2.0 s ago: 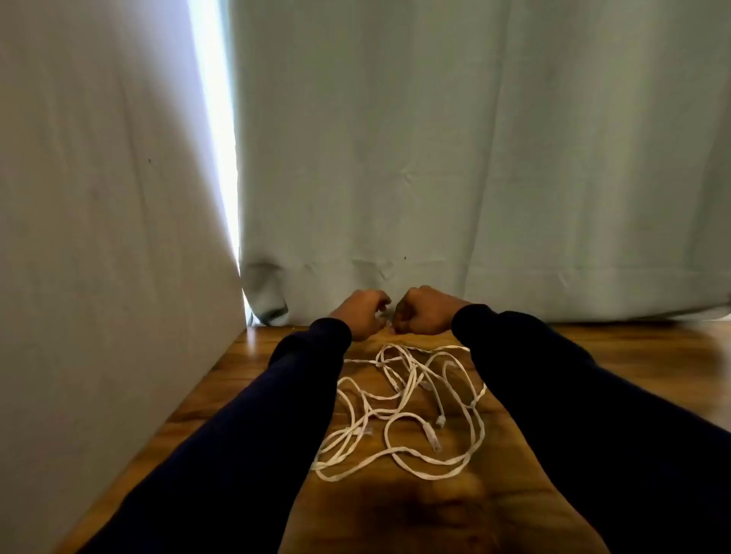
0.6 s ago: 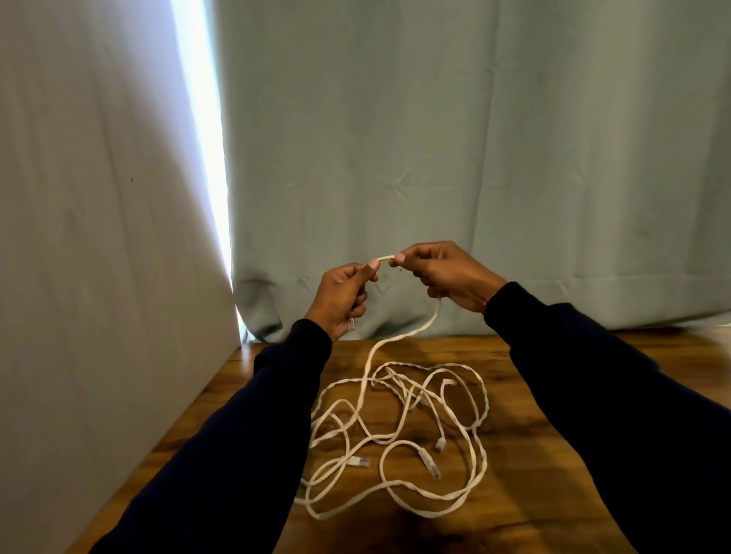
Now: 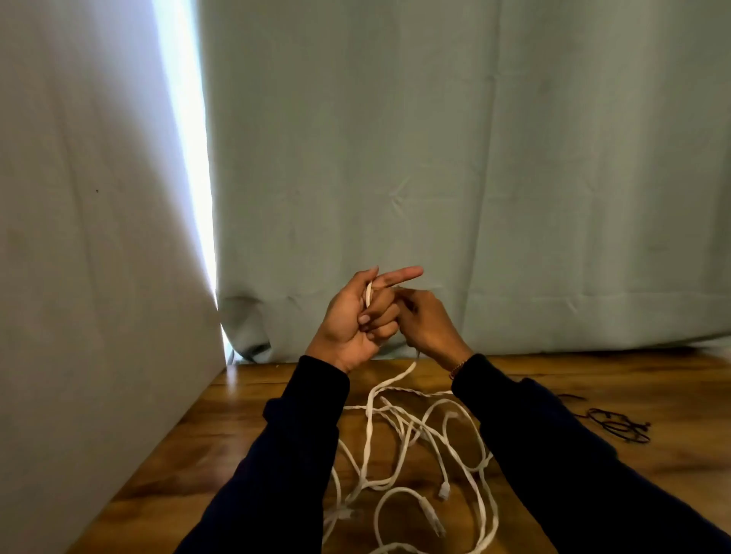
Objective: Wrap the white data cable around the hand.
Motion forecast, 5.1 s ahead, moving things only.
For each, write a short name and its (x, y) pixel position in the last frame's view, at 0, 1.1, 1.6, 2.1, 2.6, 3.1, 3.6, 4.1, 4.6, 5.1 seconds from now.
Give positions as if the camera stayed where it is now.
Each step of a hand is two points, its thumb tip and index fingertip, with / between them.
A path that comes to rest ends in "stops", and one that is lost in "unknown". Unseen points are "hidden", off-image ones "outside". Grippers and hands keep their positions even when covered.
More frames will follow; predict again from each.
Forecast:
white data cable: (377, 388) (371, 343) (399, 298) (378, 316) (381, 317) (376, 334) (383, 316) (393, 286) (366, 302) (365, 300)
left hand: (381, 273)/(421, 274) (366, 288)/(387, 285) (400, 281)/(420, 316) (399, 281)/(430, 276) (392, 289)/(411, 276) (392, 291)/(405, 321) (359, 256)/(406, 333) (406, 282)/(415, 330) (381, 274)/(400, 252) (367, 279)/(383, 250)
right hand: (393, 295)/(379, 298) (391, 354)/(385, 351) (429, 281)/(418, 263) (392, 335)/(375, 314) (386, 363)/(387, 355) (391, 333)/(388, 306) (440, 311)/(438, 309) (423, 264)/(420, 251) (382, 341)/(374, 333) (377, 365)/(364, 326)

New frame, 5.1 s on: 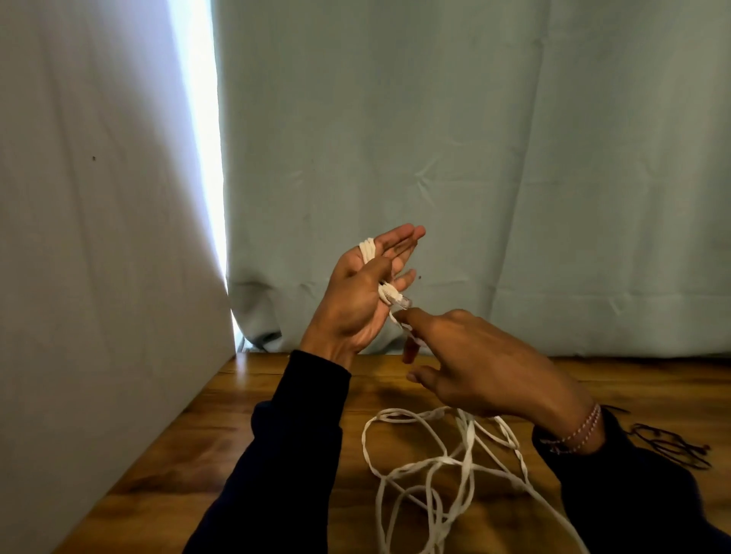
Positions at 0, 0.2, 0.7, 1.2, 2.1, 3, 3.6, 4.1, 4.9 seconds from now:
white data cable: (387, 291) (396, 302) (409, 290) (396, 283) (377, 288) (394, 300) (396, 287) (382, 302) (373, 303)
left hand: (390, 266)/(409, 235) (402, 265)/(410, 237) (407, 231)/(456, 306) (430, 270)/(405, 313) (397, 253)/(419, 241) (389, 231)/(425, 321) (423, 297)/(428, 322) (411, 249)/(455, 261) (396, 237)/(400, 283)
right hand: (399, 367)/(385, 321) (419, 340)/(415, 318) (435, 283)/(450, 264) (442, 276)/(412, 241) (391, 339)/(385, 334) (415, 313)/(414, 274) (441, 266)/(432, 262) (414, 303)/(399, 289) (403, 302)/(387, 283)

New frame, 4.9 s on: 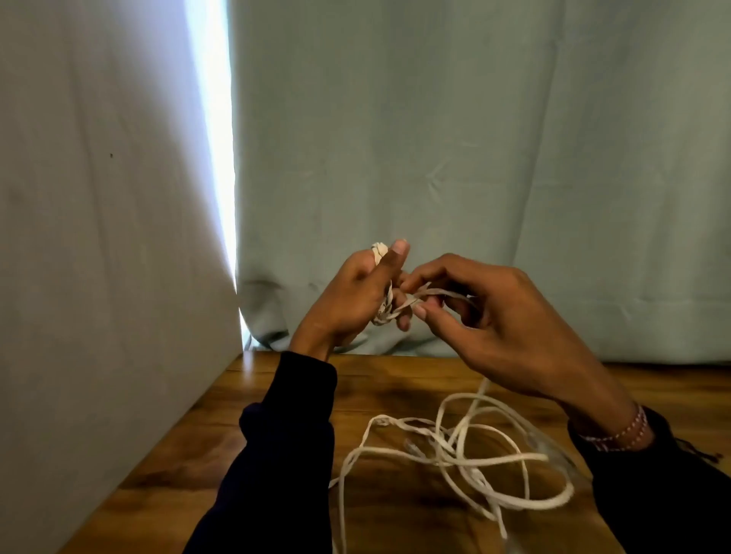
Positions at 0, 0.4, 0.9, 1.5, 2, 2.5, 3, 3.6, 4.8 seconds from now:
white data cable: (387, 303) (414, 294) (407, 281) (387, 281) (414, 297) (412, 280) (400, 277) (390, 258) (428, 303)
left hand: (410, 238)/(412, 284) (429, 239)/(465, 316) (433, 239)/(480, 273) (393, 229)/(410, 233) (433, 248)/(430, 304) (444, 285)/(425, 321) (429, 266)/(462, 250) (397, 240)/(431, 249) (451, 254)/(447, 287)
right hand: (418, 303)/(402, 283) (450, 269)/(464, 253) (448, 289)/(430, 258) (398, 333)/(409, 353) (425, 313)/(417, 305) (469, 258)/(471, 249) (425, 302)/(413, 283) (411, 319)/(389, 293) (455, 256)/(440, 268)

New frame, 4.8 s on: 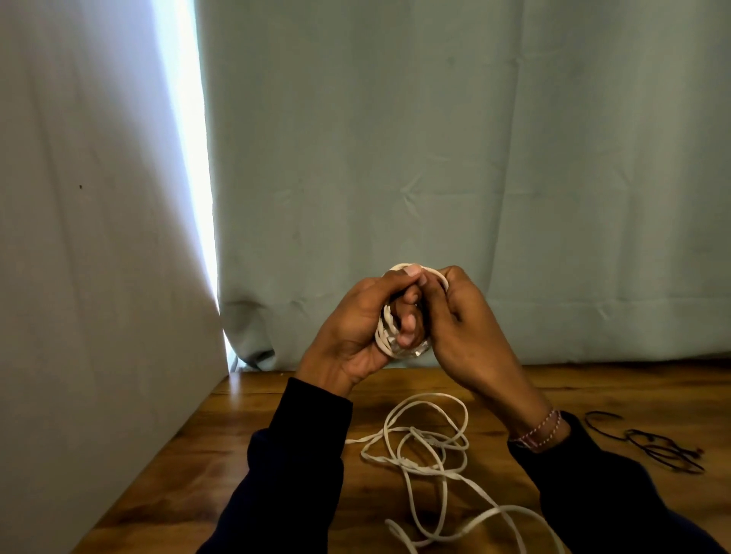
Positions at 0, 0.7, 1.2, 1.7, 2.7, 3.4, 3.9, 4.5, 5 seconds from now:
white data cable: (400, 320) (408, 308) (401, 312) (416, 322) (426, 321) (408, 307) (420, 301) (410, 298) (436, 296)
left hand: (419, 271)/(416, 304) (421, 266)/(423, 285) (401, 264)/(386, 295) (410, 253)/(417, 304) (422, 267)/(423, 314) (404, 241)/(412, 293) (416, 249)/(414, 282) (394, 256)/(395, 288) (406, 260)/(408, 292)
right hand: (423, 272)/(412, 283) (428, 271)/(421, 276) (414, 287)/(394, 276) (424, 263)/(423, 309) (434, 249)/(422, 324) (441, 254)/(414, 282) (462, 239)/(422, 283) (440, 259)/(414, 286) (486, 245)/(452, 251)

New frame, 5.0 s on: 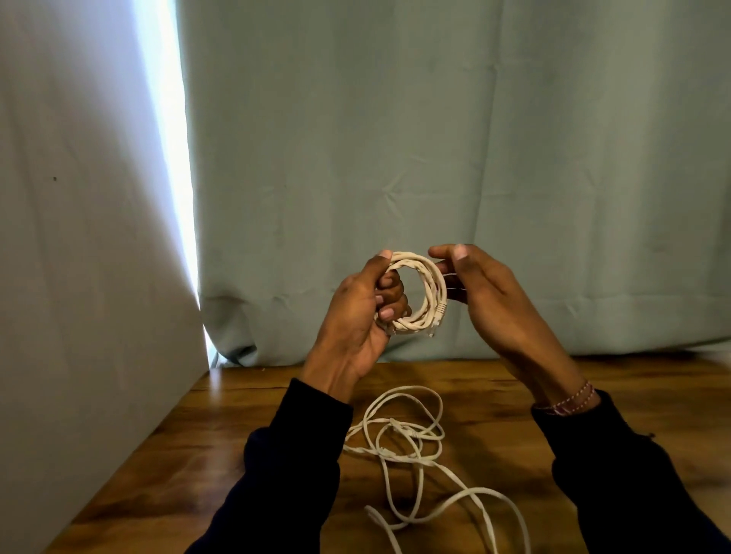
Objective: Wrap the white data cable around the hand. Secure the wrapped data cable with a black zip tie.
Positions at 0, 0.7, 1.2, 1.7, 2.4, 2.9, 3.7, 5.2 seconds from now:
white data cable: (413, 292) (525, 346) (545, 369) (532, 364) (464, 318) (399, 301) (394, 297) (397, 315)
black zip tie: (574, 412) (574, 412) (577, 417) (564, 383) (518, 301) (418, 293) (390, 280) (392, 279)
left hand: (385, 257)/(387, 288) (496, 314)/(503, 341) (518, 333)/(526, 359) (506, 331)/(515, 353) (439, 285)/(445, 313) (375, 274)/(392, 293) (372, 266)/(395, 280) (390, 264)/(392, 279)
right hand: (460, 244)/(429, 249) (576, 321)/(560, 317) (591, 419)/(590, 413) (565, 381)/(563, 386) (521, 284)/(508, 271) (430, 281)/(424, 275) (393, 288)/(406, 285) (397, 295)/(410, 285)

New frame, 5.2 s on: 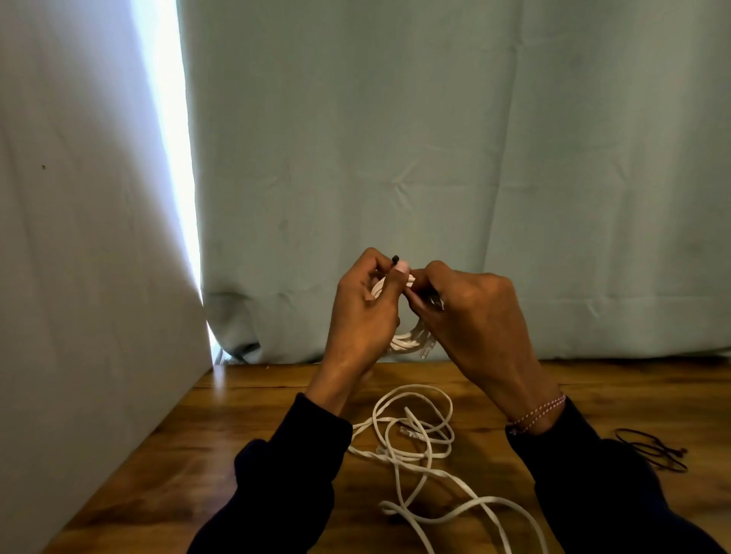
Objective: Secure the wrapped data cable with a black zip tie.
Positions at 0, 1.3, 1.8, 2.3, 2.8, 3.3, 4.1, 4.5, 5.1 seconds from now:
white data cable: (408, 316) (401, 331) (408, 328) (410, 325) (409, 327) (411, 329) (416, 330) stops
black zip tie: (402, 278) (415, 287) (424, 289) (434, 294) (432, 296) (434, 297) (448, 306) stops
left hand: (401, 261)/(403, 278) (393, 272)/(404, 285) (403, 268)/(416, 280) (405, 263)/(416, 278) (404, 269)/(417, 280) (406, 268)/(417, 281) (411, 259)/(421, 278) (412, 259)/(422, 280) (422, 264)/(430, 282)
right hand: (407, 295)/(422, 284) (426, 258)/(414, 234) (440, 258)/(437, 237) (445, 257)/(445, 235) (438, 259)/(433, 241) (440, 259)/(435, 243) (436, 262)/(447, 240) (438, 260)/(447, 239) (432, 272)/(438, 252)

